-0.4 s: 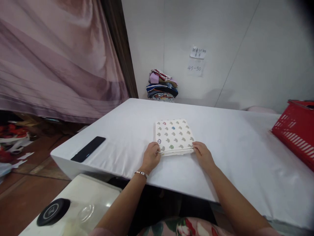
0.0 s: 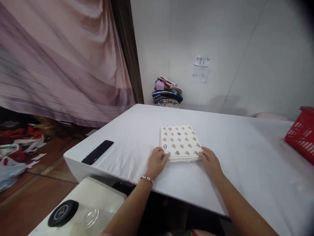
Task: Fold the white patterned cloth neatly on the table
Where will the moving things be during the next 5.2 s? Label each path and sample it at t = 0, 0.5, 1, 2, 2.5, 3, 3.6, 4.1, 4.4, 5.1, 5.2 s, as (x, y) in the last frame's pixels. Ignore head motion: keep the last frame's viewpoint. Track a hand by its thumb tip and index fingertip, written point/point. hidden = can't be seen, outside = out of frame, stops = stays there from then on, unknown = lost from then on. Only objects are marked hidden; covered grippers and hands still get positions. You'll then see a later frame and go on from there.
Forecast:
left hand: (166, 155)/(165, 159) (164, 150)/(161, 150) (165, 143)/(161, 137) (164, 151)/(163, 157) (160, 148)/(161, 154) (161, 141)/(163, 142) (163, 139)/(164, 142) (163, 135)/(164, 139) (162, 134)/(164, 135) (163, 132)/(162, 132) (163, 132)/(162, 132)
right hand: (201, 155)/(199, 156) (200, 152)/(200, 150) (199, 153)/(199, 146) (196, 152)/(193, 149) (176, 161)/(169, 155) (178, 162)/(170, 156) (178, 162)/(171, 156) (178, 163)/(171, 156) (177, 156)/(173, 150) (183, 135)/(184, 132) (183, 135)/(184, 131)

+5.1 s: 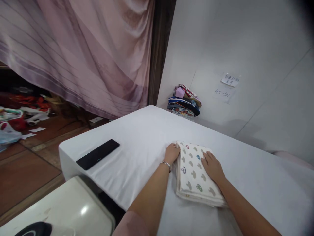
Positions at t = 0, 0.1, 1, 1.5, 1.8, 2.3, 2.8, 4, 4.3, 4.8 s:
left hand: (180, 148)/(177, 146) (180, 148)/(177, 147) (178, 147)/(178, 148) (178, 145)/(178, 147) (178, 144)/(177, 147) (176, 145)/(176, 145) (178, 144)/(176, 146) (176, 144)/(175, 141) (177, 145)/(174, 141) (180, 163)/(174, 152)
right hand: (203, 159)/(203, 154) (203, 159)/(203, 154) (188, 146)/(187, 143) (186, 143)/(184, 143) (181, 140)/(179, 141) (180, 142)/(177, 142) (182, 142)/(179, 143) (192, 158)/(191, 151) (188, 171)/(185, 160) (187, 173)/(185, 161)

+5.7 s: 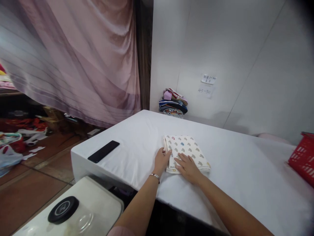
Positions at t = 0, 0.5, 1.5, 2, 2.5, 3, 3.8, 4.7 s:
folded white patterned cloth: (184, 153) (184, 153) (192, 152) (192, 153) (192, 154) (194, 155) (201, 162) (202, 164)
left hand: (169, 151)/(164, 148) (169, 155)/(163, 148) (173, 154)/(174, 149) (172, 148)/(172, 150) (191, 166)/(193, 163) (184, 151)/(185, 149) (188, 166)/(188, 162) (189, 147)/(186, 142)
right hand: (177, 167)/(174, 160) (203, 162)/(206, 154) (188, 180)/(185, 165) (202, 181)/(191, 170) (215, 161)/(210, 154) (201, 168)/(200, 159) (203, 155)/(202, 148) (203, 152)/(204, 147)

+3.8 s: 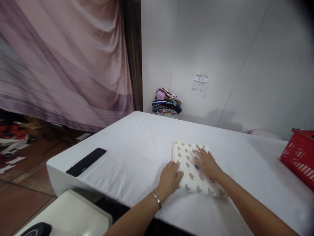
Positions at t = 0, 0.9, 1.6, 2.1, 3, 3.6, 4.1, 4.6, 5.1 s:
left hand: (181, 173)/(181, 168) (183, 150)/(180, 145) (182, 150)/(178, 144) (178, 155)/(171, 147) (173, 161)/(172, 161) (173, 157)/(172, 157) (175, 154)/(174, 158) (180, 150)/(176, 153) (177, 149)/(175, 153)
right hand: (197, 158)/(197, 150) (197, 154)/(199, 148) (205, 161)/(207, 154) unknown

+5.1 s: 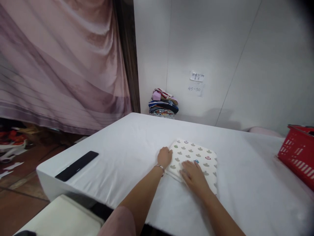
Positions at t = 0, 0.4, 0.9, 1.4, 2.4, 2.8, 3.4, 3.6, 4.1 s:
left hand: (171, 150)/(169, 154) (177, 146)/(173, 147) (173, 145)/(172, 148) (175, 142)/(174, 144) (175, 141)/(173, 143) (180, 141)/(178, 139) (179, 152)/(177, 145) (171, 151)/(171, 148) (170, 162)/(170, 161)
right hand: (183, 172)/(181, 164) (192, 169)/(191, 163) (200, 165)/(200, 158) (199, 166)/(198, 161) (201, 165)/(203, 158) (201, 164)/(203, 158) (202, 164)/(201, 158) (207, 167)/(209, 161) (213, 168)/(210, 160)

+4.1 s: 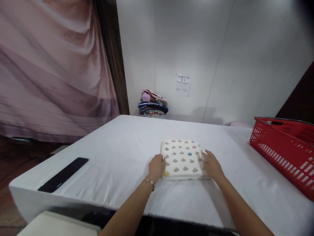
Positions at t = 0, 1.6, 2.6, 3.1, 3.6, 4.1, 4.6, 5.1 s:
left hand: (164, 158)/(164, 158) (172, 162)/(171, 155) (173, 165)/(172, 157) (170, 168)/(169, 160) (167, 171)/(169, 164) (167, 171)/(170, 165) (164, 168)/(168, 166) (166, 149)/(165, 154)
right hand: (202, 159)/(199, 152) (183, 149)/(184, 143) unknown

